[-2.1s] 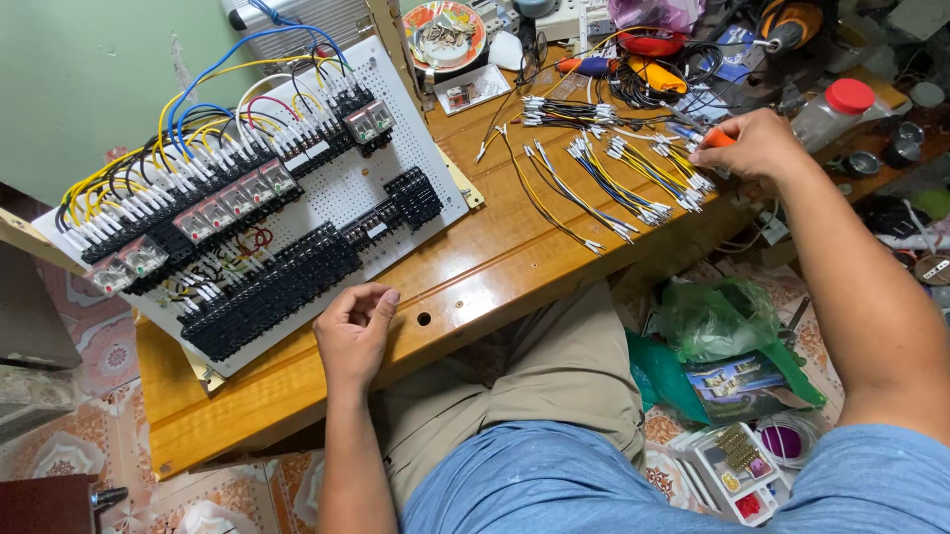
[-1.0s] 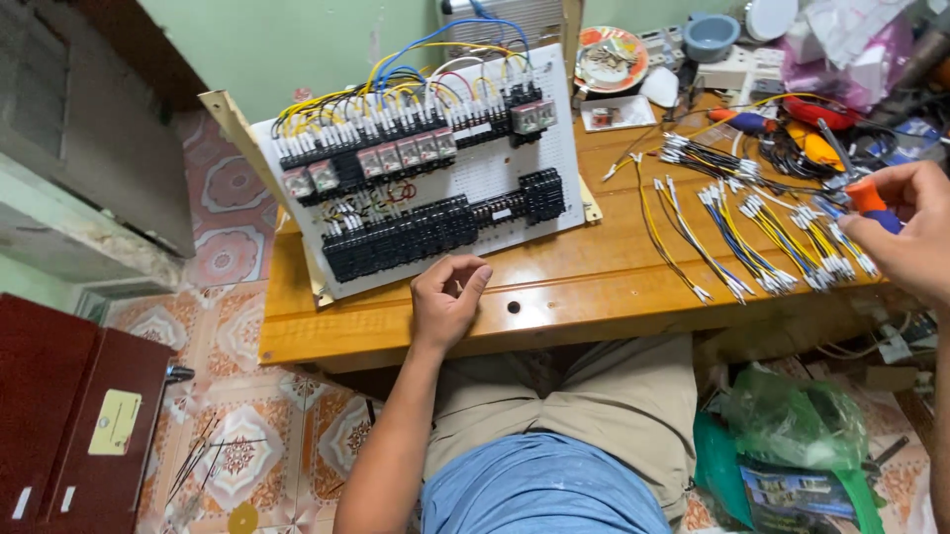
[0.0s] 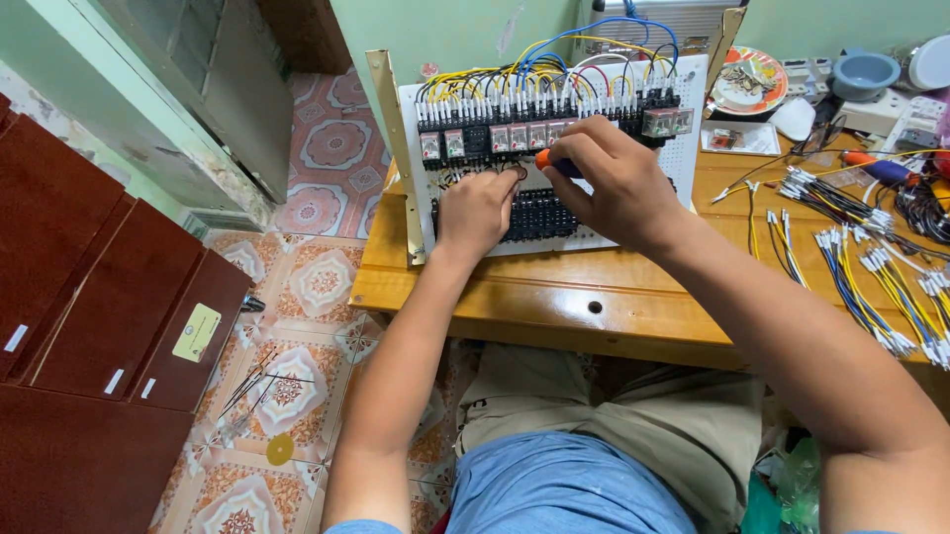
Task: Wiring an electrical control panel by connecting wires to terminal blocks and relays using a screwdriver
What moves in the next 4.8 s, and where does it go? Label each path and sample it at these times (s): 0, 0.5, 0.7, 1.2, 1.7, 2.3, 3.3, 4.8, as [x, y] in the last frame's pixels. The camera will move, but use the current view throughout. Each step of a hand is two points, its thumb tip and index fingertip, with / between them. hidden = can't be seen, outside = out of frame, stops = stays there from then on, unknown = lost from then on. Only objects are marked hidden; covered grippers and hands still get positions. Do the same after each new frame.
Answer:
orange and blue screwdriver: [548, 159] hidden hidden hidden hidden [512, 163] [509, 157] [536, 202]
left hand: [513, 189]/[516, 181] [506, 191]/[507, 186] [505, 194]/[505, 186] [499, 201]/[498, 186] [497, 199]/[501, 186] [500, 192]/[502, 197] [507, 191]/[503, 190] [511, 178]/[518, 172]
right hand: [551, 164]/[552, 158] [497, 189]/[498, 182] [482, 186]/[488, 181] [504, 190]/[480, 178] [513, 196]/[498, 190] [504, 186]/[503, 159] [511, 184]/[501, 157] [538, 210]/[556, 201]

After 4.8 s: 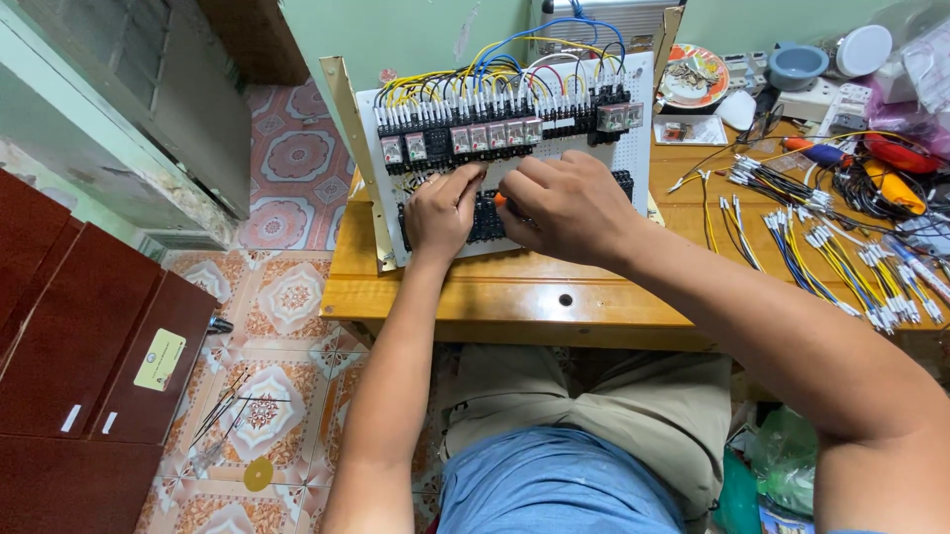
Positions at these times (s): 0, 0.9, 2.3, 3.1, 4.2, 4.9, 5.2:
orange and blue screwdriver: [502, 200] [480, 212] hidden [482, 206] hidden [605, 177] [638, 228]
short red jumper wire: hidden [474, 180] [477, 172] [479, 173] [479, 173] [474, 173] [539, 231]
left hand: [477, 179]/[483, 173] [478, 184]/[481, 178] [465, 169]/[461, 170] [464, 172]/[462, 171] [466, 170]/[464, 171] [467, 170]/[464, 175] [554, 225]/[545, 227]
right hand: [504, 208]/[520, 198] [483, 231]/[479, 211] [496, 230]/[477, 215] [489, 231]/[481, 212] [488, 232]/[481, 223] [630, 191]/[629, 180] [615, 252]/[615, 233]

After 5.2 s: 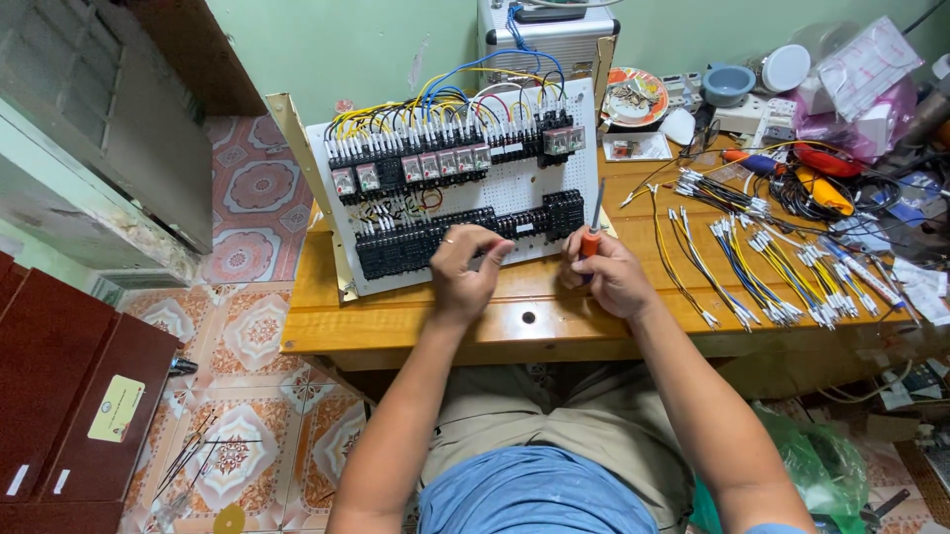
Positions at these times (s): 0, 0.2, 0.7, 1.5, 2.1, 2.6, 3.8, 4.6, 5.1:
orange and blue screwdriver: [591, 242] [593, 256] [598, 260] [580, 271] [575, 272] [568, 278] [569, 285] [567, 286] [573, 278]
short red jumper wire: [496, 251] [546, 263] [554, 259] [535, 278] [536, 277] [536, 278] [531, 287] [532, 289] [534, 273]
left hand: [510, 243]/[502, 246] [558, 253]/[555, 254] [546, 263]/[549, 259] [528, 281]/[525, 279] [532, 285]/[531, 280] [527, 283]/[520, 277] [531, 287]/[524, 283] [524, 284]/[522, 283] [527, 277]/[522, 274]
right hand: [572, 266]/[570, 248] [558, 279]/[553, 259] [563, 260]/[564, 254] [546, 291]/[549, 280] [554, 273]/[556, 266] [549, 281]/[548, 272] [550, 289]/[552, 280] [548, 288]/[548, 282] [551, 277]/[553, 270]

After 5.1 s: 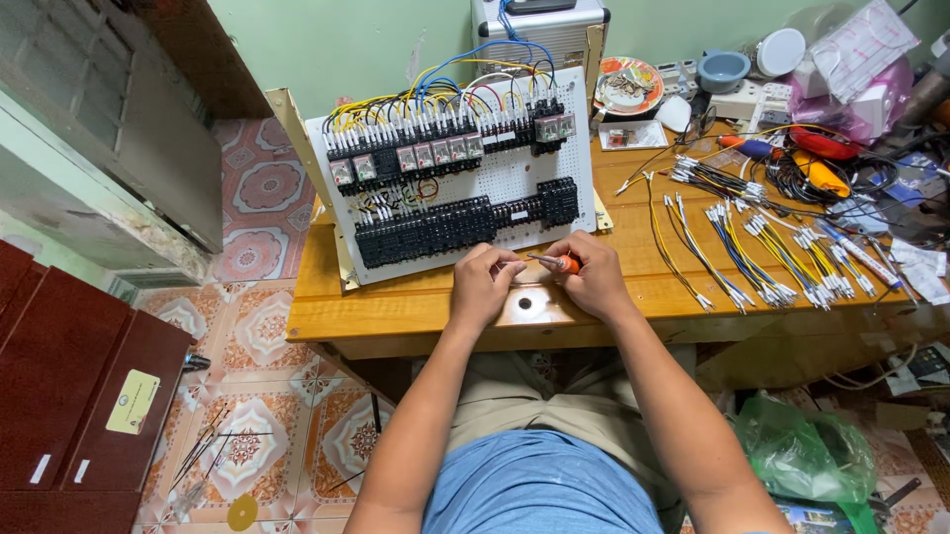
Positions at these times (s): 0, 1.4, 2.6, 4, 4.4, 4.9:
orange and blue screwdriver: [567, 264] [574, 258] [564, 268] [878, 243] [872, 235] [673, 195]
short red jumper wire: [528, 260] [525, 262] [525, 278] [839, 256] hidden hidden
left hand: [521, 264]/[517, 261] [516, 263]/[509, 262] [517, 265]/[512, 262] [532, 270]/[525, 266] [524, 270]/[519, 270] [396, 204]/[396, 204]
right hand: [545, 264]/[548, 256] [547, 258]/[549, 253] [546, 269]/[547, 259] [837, 250]/[872, 266] [834, 240]/[855, 250] [678, 199]/[690, 186]

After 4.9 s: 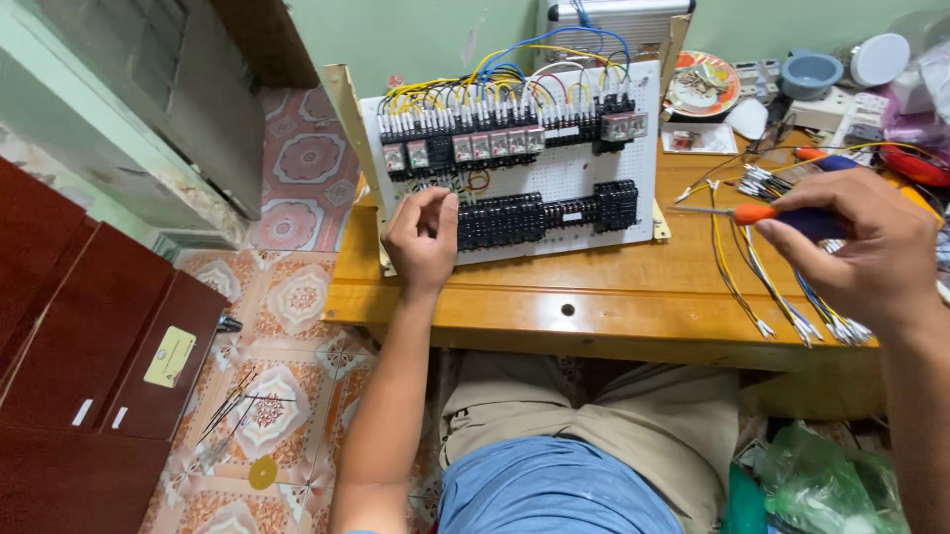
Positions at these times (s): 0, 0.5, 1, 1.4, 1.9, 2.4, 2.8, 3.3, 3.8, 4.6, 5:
orange and blue screwdriver: [756, 215] [505, 176] [473, 180] hidden hidden hidden hidden hidden hidden [461, 156] [462, 156]
left hand: [451, 197]/[450, 196] [477, 201]/[470, 187] [482, 194]/[472, 187] [460, 196]/[456, 204] [453, 198]/[449, 204] [453, 201]/[447, 210] [448, 203]/[441, 223] [474, 192]/[455, 210] [474, 191]/[457, 219] stops
right hand: [761, 219]/[778, 207] [508, 185]/[512, 182] [481, 174]/[488, 180] [450, 194]/[454, 184] [453, 200]/[433, 192] [448, 189]/[439, 186] [450, 194]/[436, 180] [447, 185]/[454, 164] [456, 188]/[453, 164] [467, 191]/[455, 163] [470, 193]/[454, 165]

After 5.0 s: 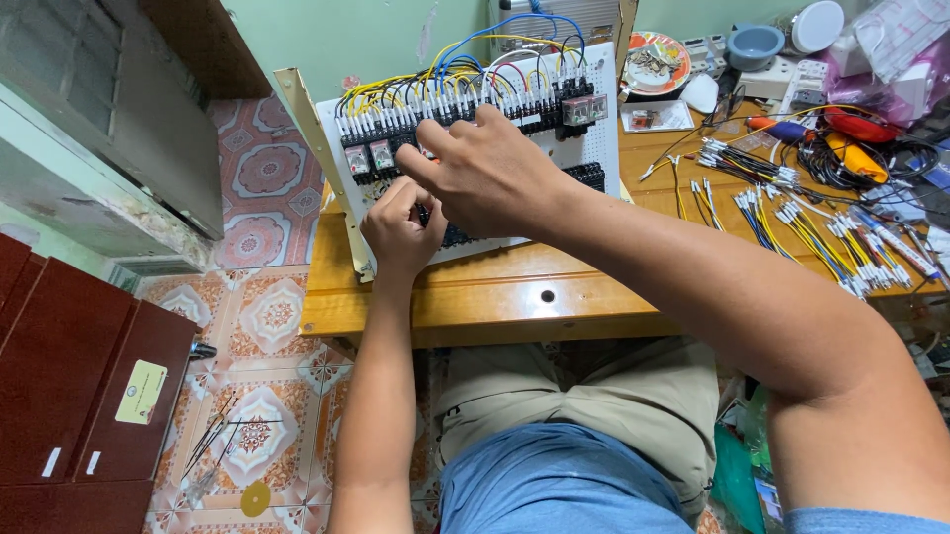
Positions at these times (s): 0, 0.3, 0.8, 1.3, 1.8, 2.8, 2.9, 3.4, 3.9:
orange and blue screwdriver: [427, 153] hidden hidden hidden [464, 196] hidden hidden hidden hidden
left hand: [441, 190]/[429, 217] [440, 187]/[428, 220] [443, 190]/[427, 222] [439, 187]/[429, 209] [429, 181]/[429, 179] [442, 188]/[445, 185] [442, 189]/[445, 181] stops
right hand: [440, 190]/[421, 163] [438, 193]/[418, 164] [431, 194]/[419, 170] [446, 186]/[453, 174] [460, 205]/[467, 182] [447, 241]/[437, 224] [445, 244]/[433, 222] [446, 241]/[428, 223] [444, 239]/[438, 235]

